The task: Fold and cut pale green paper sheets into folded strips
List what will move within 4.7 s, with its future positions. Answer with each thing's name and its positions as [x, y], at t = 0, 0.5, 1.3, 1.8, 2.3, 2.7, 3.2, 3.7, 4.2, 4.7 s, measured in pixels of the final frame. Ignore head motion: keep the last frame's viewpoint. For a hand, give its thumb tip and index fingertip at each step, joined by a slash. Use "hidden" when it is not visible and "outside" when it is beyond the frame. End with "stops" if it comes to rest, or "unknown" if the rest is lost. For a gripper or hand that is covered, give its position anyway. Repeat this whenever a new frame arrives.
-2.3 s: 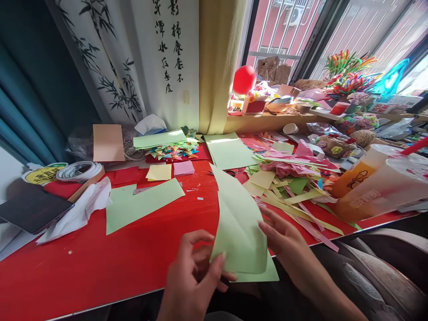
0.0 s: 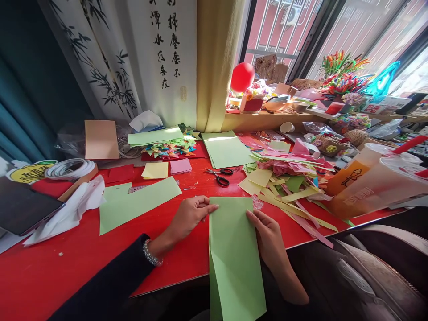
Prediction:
pale green paper sheet: [235, 257] [235, 258] [237, 241] [242, 228] [241, 228] [237, 234] [217, 233] [210, 241] stops
pale green paper sheet: [215, 296] [213, 299] [207, 272] hidden hidden hidden [209, 287] [201, 290] stops
pale green paper sheet: [138, 203] [138, 203] [138, 203] [138, 203] [138, 203] [138, 203] [137, 196] [168, 166] [191, 213] [207, 198]
left hand: [220, 206]/[211, 212] [220, 206]/[211, 214] [229, 232]/[227, 222] [224, 232]/[219, 234] [224, 234]/[221, 239] [205, 228]/[206, 232] [151, 204]/[158, 199] [163, 158]/[168, 149] [205, 170]/[211, 164] unknown
right hand: [248, 213]/[240, 210] [252, 210]/[245, 208] [266, 203]/[260, 205] [274, 201]/[269, 200] [270, 202]/[266, 201] [261, 199]/[256, 200] [219, 193]/[218, 199] [217, 187]/[210, 172] [205, 190]/[200, 166] [210, 196]/[208, 194]

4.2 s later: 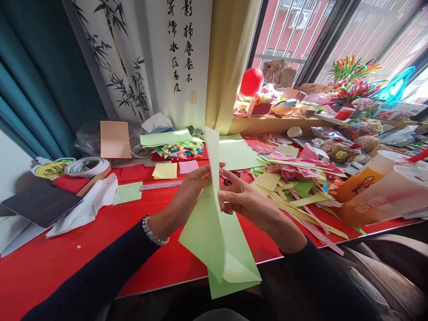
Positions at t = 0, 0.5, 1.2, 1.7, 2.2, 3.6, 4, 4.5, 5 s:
pale green paper sheet: [207, 212] [221, 199] [227, 249] [233, 253] [239, 253] [232, 203] [232, 204] [225, 244] [210, 210]
right hand: [221, 191]/[213, 168] [224, 197]/[220, 195] [224, 223]/[225, 206] [230, 231]/[234, 205] [261, 276]/[257, 295] [259, 211]/[257, 198] [258, 211]/[254, 202] [245, 204]/[226, 209] [212, 188]/[209, 190]

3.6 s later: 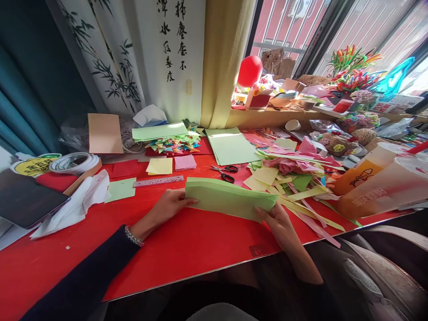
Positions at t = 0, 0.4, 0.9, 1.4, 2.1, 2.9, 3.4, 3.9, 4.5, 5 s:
pale green paper sheet: [229, 199] [230, 200] [224, 243] [209, 208] [208, 197] [209, 197] [209, 196] [210, 197] [212, 195] [207, 188]
left hand: [197, 200]/[199, 199] [197, 199]/[198, 197] [192, 212]/[193, 212] [184, 181]/[185, 182] [196, 190]/[193, 189] [195, 189]/[193, 198] [194, 187]/[190, 198] [197, 190]/[195, 196] [203, 197]/[201, 198] [197, 190]/[196, 192]
right hand: [258, 206]/[255, 193] [256, 207]/[252, 197] [243, 200]/[223, 205] [209, 184]/[206, 185] [216, 176]/[213, 177] [216, 176]/[214, 177] [217, 175]/[213, 176] [218, 175]/[214, 176] [219, 175]/[216, 176] [217, 178]/[211, 179]

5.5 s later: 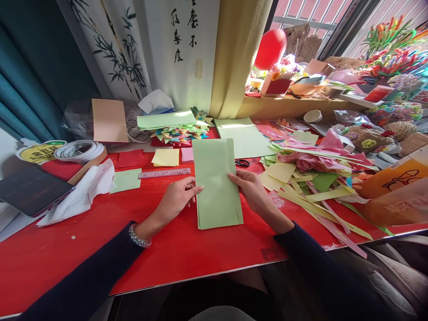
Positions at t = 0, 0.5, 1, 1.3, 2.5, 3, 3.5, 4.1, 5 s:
left hand: [205, 186]/[202, 187] [203, 184]/[199, 173] [204, 185]/[203, 175] [203, 184]/[201, 175] [210, 194]/[207, 199] [209, 192]/[206, 195] [204, 188]/[201, 190] [204, 202]/[206, 199] [202, 196]/[203, 200]
right hand: [228, 174]/[220, 174] [227, 175]/[220, 175] [226, 175]/[219, 176] [227, 175]/[220, 175] [234, 169]/[229, 169] [234, 169]/[227, 169] [227, 196]/[226, 180] stops

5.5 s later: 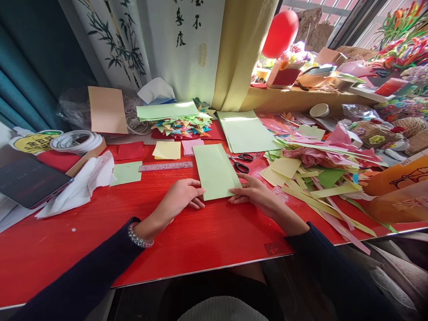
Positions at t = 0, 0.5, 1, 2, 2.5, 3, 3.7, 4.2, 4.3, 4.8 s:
pale green paper sheet: [217, 171] [216, 171] [216, 172] [216, 171] [216, 172] [219, 177] [225, 185] [210, 167] [204, 162] [193, 148]
left hand: [208, 189]/[205, 185] [205, 184]/[198, 171] [201, 183]/[199, 171] [201, 182]/[201, 171] [207, 185]/[203, 191] [208, 191]/[203, 195] [215, 194]/[212, 197] [205, 180]/[201, 184] [200, 175]/[195, 180] [190, 164]/[190, 162]
right hand: [230, 190]/[230, 175] [230, 191]/[229, 173] [230, 192]/[237, 168] [230, 193]/[231, 172] [229, 192]/[229, 172] [234, 178]/[227, 176] [237, 174]/[229, 169] [244, 157]/[240, 152] [242, 162]/[240, 155] [239, 173]/[238, 163]

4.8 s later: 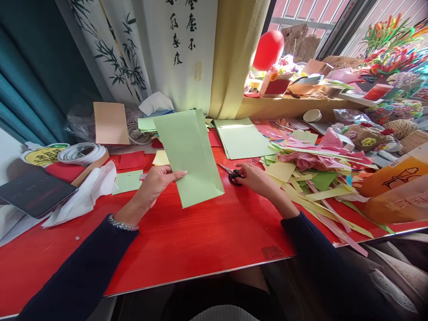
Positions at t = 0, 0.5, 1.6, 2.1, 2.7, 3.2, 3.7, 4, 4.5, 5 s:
pale green paper sheet: [190, 157] [171, 143] [183, 148] [188, 154] [188, 155] [188, 154] [189, 156] [189, 156] [184, 151] [179, 147]
black-handled scissors: [232, 174] [225, 176] [225, 189] [224, 183] [226, 183] [226, 183] [225, 183] [225, 184] [235, 174] [238, 170]
left hand: [188, 172]/[188, 169] [177, 163]/[176, 160] [185, 167]/[186, 164] [187, 169]/[188, 164] [189, 170]/[190, 166] [188, 170]/[189, 165] [189, 170]/[190, 167] [190, 171]/[190, 166] [184, 167]/[185, 163] [180, 164]/[181, 161]
right hand: [236, 178]/[235, 169] [231, 181]/[224, 177] [225, 176]/[219, 184] [222, 180]/[223, 186] [222, 182]/[223, 187] [225, 176]/[219, 188] [221, 183]/[220, 192] [221, 184]/[221, 192] [231, 179]/[232, 156] [239, 166]/[231, 154]

